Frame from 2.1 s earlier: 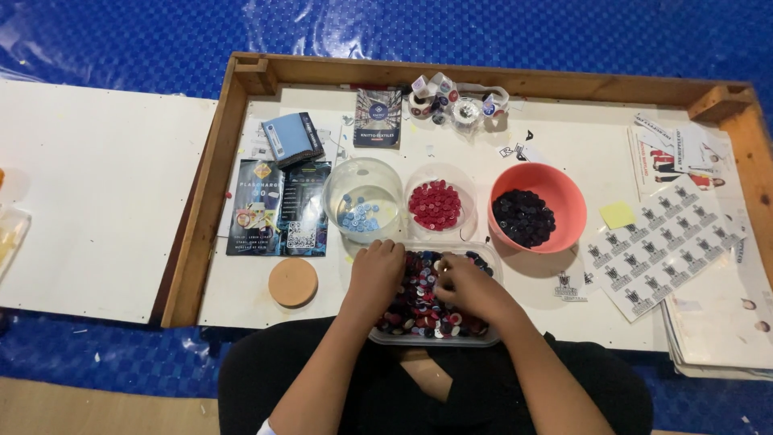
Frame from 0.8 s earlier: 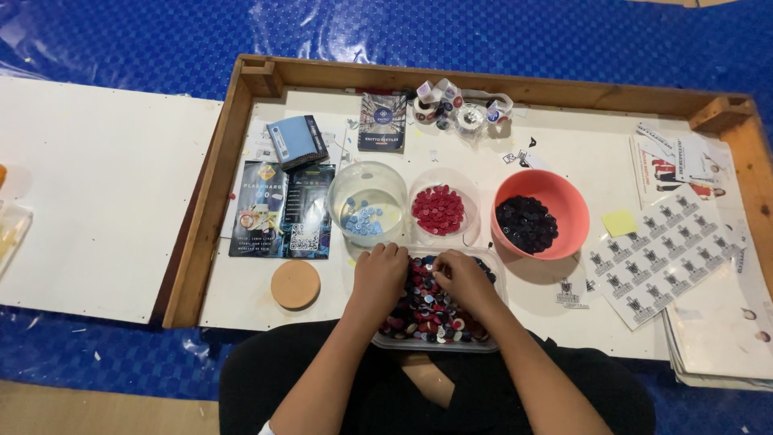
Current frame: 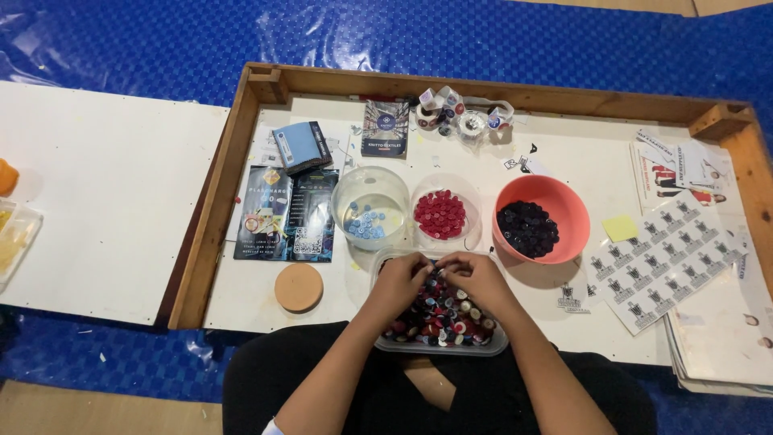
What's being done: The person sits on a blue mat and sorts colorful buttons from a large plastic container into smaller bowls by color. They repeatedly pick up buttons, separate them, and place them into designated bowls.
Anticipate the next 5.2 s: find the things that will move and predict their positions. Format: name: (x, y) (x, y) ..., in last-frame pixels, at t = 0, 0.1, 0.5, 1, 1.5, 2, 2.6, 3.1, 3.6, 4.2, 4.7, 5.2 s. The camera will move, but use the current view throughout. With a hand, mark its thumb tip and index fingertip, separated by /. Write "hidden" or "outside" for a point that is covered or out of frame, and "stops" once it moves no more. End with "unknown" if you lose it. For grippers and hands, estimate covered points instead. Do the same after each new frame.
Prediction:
small black button: (436, 267) (435, 268) (520, 235) hidden hidden hidden hidden hidden hidden hidden hidden hidden
small black button: hidden hidden hidden hidden (439, 265) (441, 259) (443, 263) (541, 227) hidden hidden hidden hidden
left hand: (430, 269)/(430, 266) (431, 269)/(433, 267) (422, 268)/(416, 265) (426, 279)/(428, 279) (438, 269)/(434, 266) (434, 260)/(432, 260) (439, 272)/(438, 265) (398, 288)/(403, 278) (409, 287)/(421, 269) (409, 284)/(415, 276) (413, 277)/(416, 272) (423, 269)/(424, 259)
right hand: (443, 275)/(438, 264) (441, 278)/(437, 264) (517, 240)/(517, 238) (487, 249)/(485, 244) (437, 276)/(438, 265) (451, 263)/(446, 253) (447, 264)/(445, 261) (544, 230)/(539, 229) (469, 260)/(462, 252) (438, 300)/(439, 291) (439, 283)/(437, 272) (430, 269)/(428, 264)

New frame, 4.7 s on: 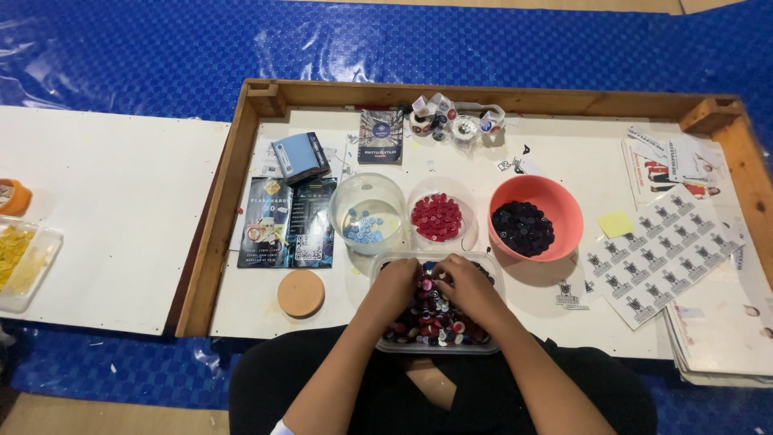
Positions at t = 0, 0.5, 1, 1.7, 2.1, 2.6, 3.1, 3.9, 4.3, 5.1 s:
small light blue button: hidden (420, 265) (421, 267) (381, 235) hidden hidden hidden hidden hidden hidden
small dark button: hidden hidden hidden hidden hidden (428, 266) (464, 248) hidden hidden hidden
left hand: (410, 280)/(414, 275) (418, 272)/(420, 262) (420, 271)/(420, 265) (381, 249)/(387, 238) (397, 283)/(400, 278) (417, 285)/(410, 279) (402, 286)/(402, 290) (401, 292)/(409, 286) (398, 303)/(405, 295) (411, 321)/(414, 310)
right hand: (435, 285)/(434, 275) (426, 271)/(424, 266) (426, 269)/(425, 267) (413, 291)/(414, 281) (421, 284)/(422, 280) (431, 276)/(429, 268) (468, 255)/(465, 245) (448, 272)/(449, 269) (420, 320)/(422, 301) (432, 324)/(428, 303)

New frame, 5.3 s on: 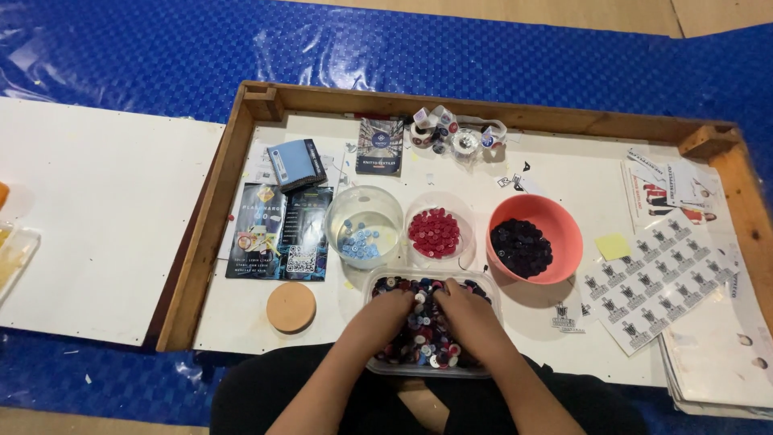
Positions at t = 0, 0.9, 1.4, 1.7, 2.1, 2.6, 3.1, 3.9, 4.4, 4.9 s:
small black button: hidden hidden (414, 288) (426, 283) (536, 247) hidden hidden hidden hidden hidden
small red button: hidden hidden hidden hidden hidden hidden hidden (420, 277) (454, 238) hidden
left hand: (395, 322)/(407, 310) (391, 303)/(395, 300) (406, 297)/(406, 293) (419, 290)/(418, 286) (413, 309)/(411, 298) (410, 321)/(419, 295) (394, 302)/(403, 294) (418, 284)/(422, 272) (408, 297)/(414, 290) (419, 290)/(418, 285)
right hand: (449, 313)/(445, 309) (431, 321)/(438, 312) (416, 303)/(417, 291) (431, 288)/(432, 279) (540, 257)/(532, 249) (434, 338)/(436, 300) (448, 306)/(454, 296) (421, 294)/(421, 279) (459, 250)/(451, 236) (434, 270)/(429, 262)

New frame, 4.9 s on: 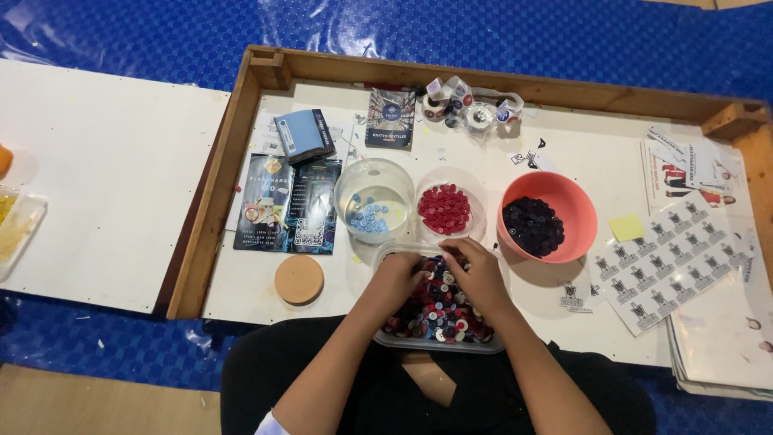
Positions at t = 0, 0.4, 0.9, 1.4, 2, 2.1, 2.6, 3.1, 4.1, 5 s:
clear plastic container of mixed buttons: (438, 297) (438, 297) (438, 297) (438, 297) (438, 297) (438, 297) (438, 297) (438, 297) (438, 297) (437, 322)
small red button: hidden hidden hidden hidden hidden hidden hidden (428, 266) (438, 221) (413, 239)
left hand: (427, 274)/(425, 269) (431, 266)/(429, 264) (423, 260)/(420, 261) (397, 285)/(402, 282) (403, 285)/(407, 286) (399, 284)/(404, 285) (396, 276)/(399, 278) (426, 267)/(428, 264) (431, 229)/(444, 221) (391, 283)/(398, 279)
right hand: (443, 254)/(438, 245) (432, 257)/(426, 256) (436, 261)/(438, 251) (428, 271)/(425, 266) (447, 283)/(442, 283) (439, 285)/(438, 281) (429, 285)/(434, 280) (430, 270)/(428, 263) (439, 277)/(435, 272) (441, 255)/(439, 254)

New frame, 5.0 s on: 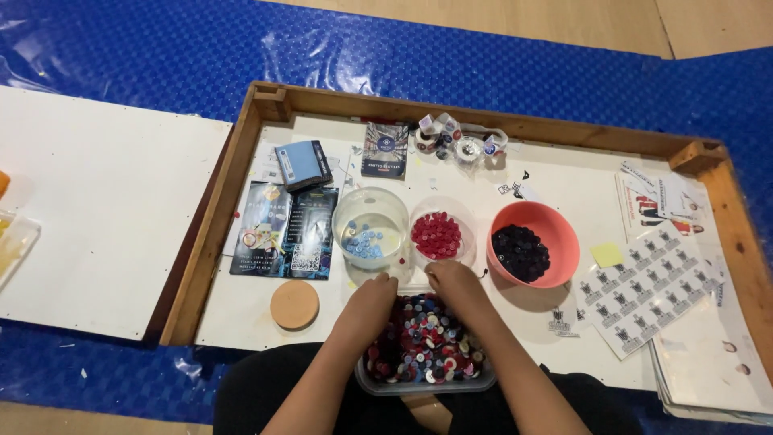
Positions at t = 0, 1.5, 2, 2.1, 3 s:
clear plastic container of mixed buttons: (425, 341) (436, 344) (437, 336) (436, 333) (433, 315)
small red button: (402, 261) hidden (475, 244) hidden hidden
left hand: (380, 304)/(388, 299) (397, 304)/(394, 304) (373, 289)/(381, 294) (373, 282)/(384, 285) (387, 296)/(400, 288)
right hand: (429, 277)/(428, 276) (421, 263)/(418, 271) (475, 245)/(472, 242) (465, 275)/(462, 275) (434, 297)/(437, 310)

